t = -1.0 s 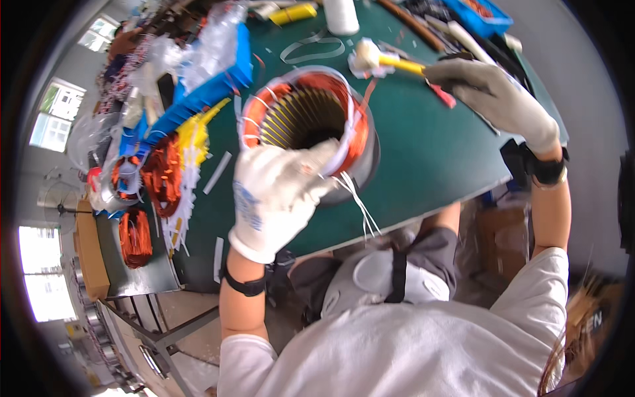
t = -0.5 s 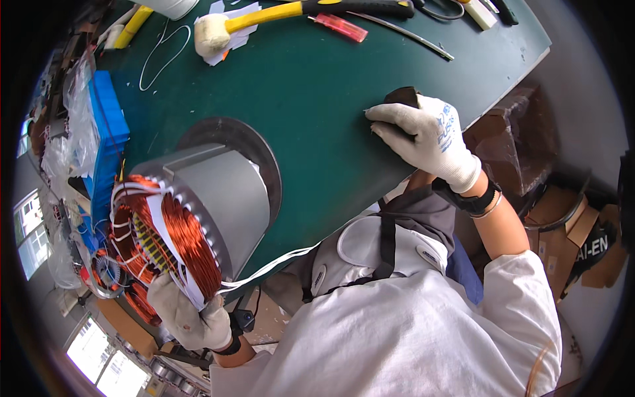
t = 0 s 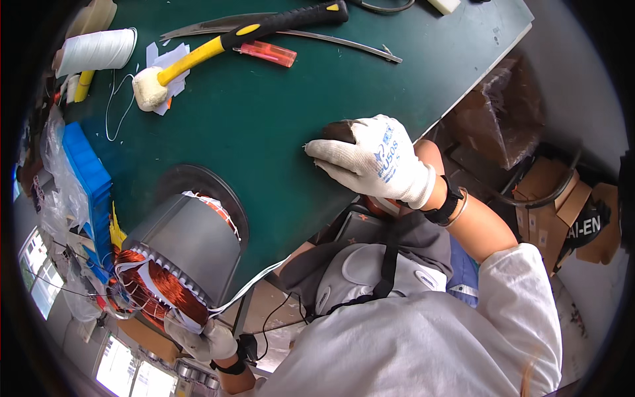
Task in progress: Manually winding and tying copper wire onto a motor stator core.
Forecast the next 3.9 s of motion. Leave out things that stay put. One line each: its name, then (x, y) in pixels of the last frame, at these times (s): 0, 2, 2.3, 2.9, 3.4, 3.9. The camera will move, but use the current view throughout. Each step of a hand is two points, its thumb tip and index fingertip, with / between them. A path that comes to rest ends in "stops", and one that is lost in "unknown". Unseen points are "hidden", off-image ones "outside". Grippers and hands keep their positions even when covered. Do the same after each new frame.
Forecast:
left hand: (204, 318)/(171, 313) (202, 259)/(156, 268) (244, 188)/(193, 188) (304, 109)/(272, 94) (313, 100)/(284, 85) (309, 98)/(279, 85)
right hand: (325, 163)/(316, 149) (367, 181)/(368, 182) (367, 178)/(369, 180) (408, 120)/(407, 121) (415, 121)/(413, 122) (419, 119)/(416, 122)

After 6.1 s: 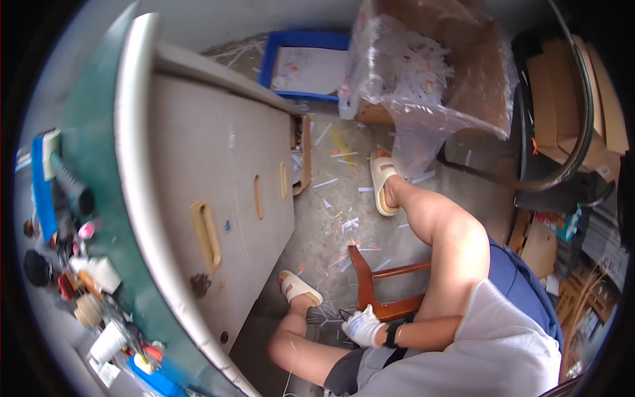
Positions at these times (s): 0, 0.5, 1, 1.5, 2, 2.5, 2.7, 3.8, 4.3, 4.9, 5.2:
thin metal lacing needle: (344, 315) hidden hidden hidden hidden hidden hidden hidden outside stops
left hand: (175, 375)/(161, 379) outside outside outside outside outside outside outside outside stops
right hand: (355, 330)/(352, 326) (360, 307)/(361, 302) (336, 354)/(334, 351) (161, 325)/(158, 318) (159, 304)/(153, 294) outside/(195, 393) outside outside outside outside outside

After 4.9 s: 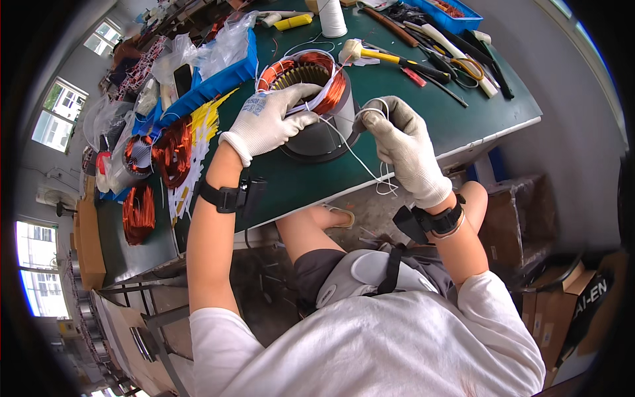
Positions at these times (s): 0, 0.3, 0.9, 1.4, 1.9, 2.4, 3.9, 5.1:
white binding cord: (367, 159) (360, 164) (309, 122) (338, 162) (344, 165) (386, 132) (342, 156) (370, 168)
thin metal lacing needle: (346, 116) (338, 115) (316, 123) hidden hidden hidden hidden hidden
left hand: (313, 118)/(314, 92) (315, 119)/(314, 94) (306, 121)/(310, 98) (304, 117)/(291, 55) (315, 119)/(314, 92) (316, 122)/(313, 102) (310, 130)/(313, 117) (322, 122)/(309, 95)
right hand: (366, 117)/(363, 117) (346, 123)/(354, 106) (337, 132)/(333, 125) (332, 37)/(335, 13) (372, 134)/(367, 130) (452, 131)/(441, 112) (362, 94)/(361, 89) (376, 134)/(367, 143)

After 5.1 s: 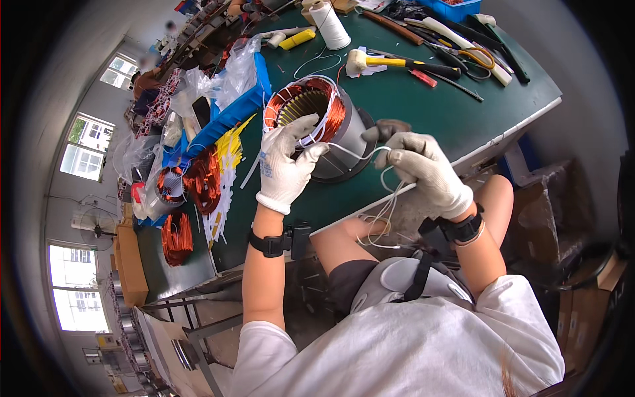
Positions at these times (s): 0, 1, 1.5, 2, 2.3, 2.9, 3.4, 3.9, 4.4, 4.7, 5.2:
motor stator with copper windings: (316, 124) (295, 132) (299, 132) (293, 134) (289, 138) (280, 141) (276, 143) (291, 136) (294, 137) (305, 129) (293, 135)
white binding cord: (385, 184) (351, 193) (352, 198) (353, 195) (347, 200) (336, 209) (321, 195) (350, 188) (363, 156) (352, 202) (354, 204)
thin metal lacing needle: hidden (305, 130) (316, 125) (328, 120) hidden hidden hidden (291, 99) (343, 22) (363, 136) (343, 154)
left hand: (330, 145)/(313, 121) (324, 148)/(231, 136) (328, 144)/(230, 146) (329, 137)/(232, 169) (329, 133)/(233, 167) (319, 134)/(231, 168) (315, 129)/(226, 168) (334, 137)/(238, 161) (327, 140)/(262, 130) (331, 144)/(264, 107) (331, 137)/(237, 159)
right hand: (381, 152)/(376, 161) (333, 138)/(306, 111) (371, 147)/(363, 141) (342, 116)/(333, 112) (334, 134)/(325, 130) (329, 164)/(310, 164) (293, 145)/(292, 151) (308, 99)/(310, 96) (356, 15)/(341, 10) (386, 145)/(377, 134) (352, 152)/(345, 143)

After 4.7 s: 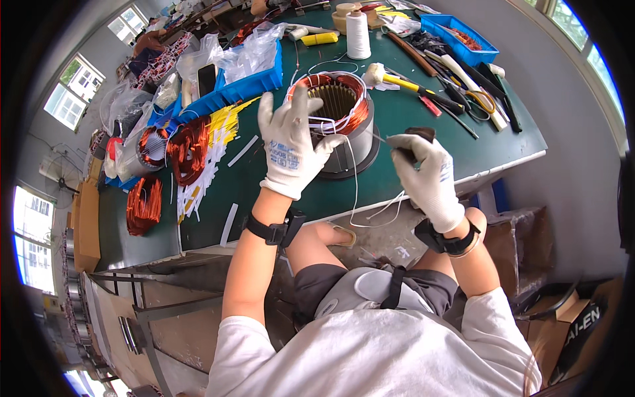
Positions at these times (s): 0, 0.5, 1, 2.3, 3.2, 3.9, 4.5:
motor stator with copper windings: (332, 117) (321, 119) (318, 121) (332, 117) (329, 118) (330, 112) (331, 112)
white binding cord: (355, 198) (354, 202) (350, 184) (408, 197) (363, 149) (341, 175) (354, 149)
thin metal lacing needle: (380, 139) (355, 152) (336, 77) hidden hidden hidden hidden
left hand: (348, 139)/(306, 83) (349, 133)/(255, 126) (346, 132)/(257, 132) (346, 136)/(341, 99) (340, 137)/(345, 126) (349, 131)/(336, 128) (346, 125)/(342, 122)
right hand: (399, 153)/(394, 141) (365, 152)/(360, 142) (369, 88)/(354, 63) (494, 223)/(489, 215) (378, 158)/(368, 171) (345, 171)/(334, 172) (349, 174)/(338, 165)

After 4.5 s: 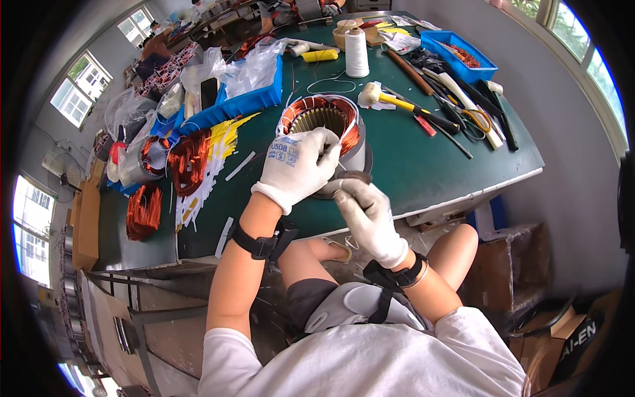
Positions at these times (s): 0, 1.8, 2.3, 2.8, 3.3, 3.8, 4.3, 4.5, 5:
white binding cord: (342, 171) (348, 219) (355, 221) (356, 221) (357, 221) (356, 225) (359, 222) (360, 227) (358, 183)
left hand: (336, 147)/(332, 144) (325, 155)/(328, 137) (287, 157)/(283, 141) (283, 147)/(283, 139) (231, 146)/(232, 144) (299, 170)/(286, 161) (309, 160)/(250, 152) (360, 164)/(364, 144) (335, 162)/(329, 142)
right hand: (337, 196)/(327, 187) (355, 188)/(345, 195) (358, 181)/(348, 189) unknown

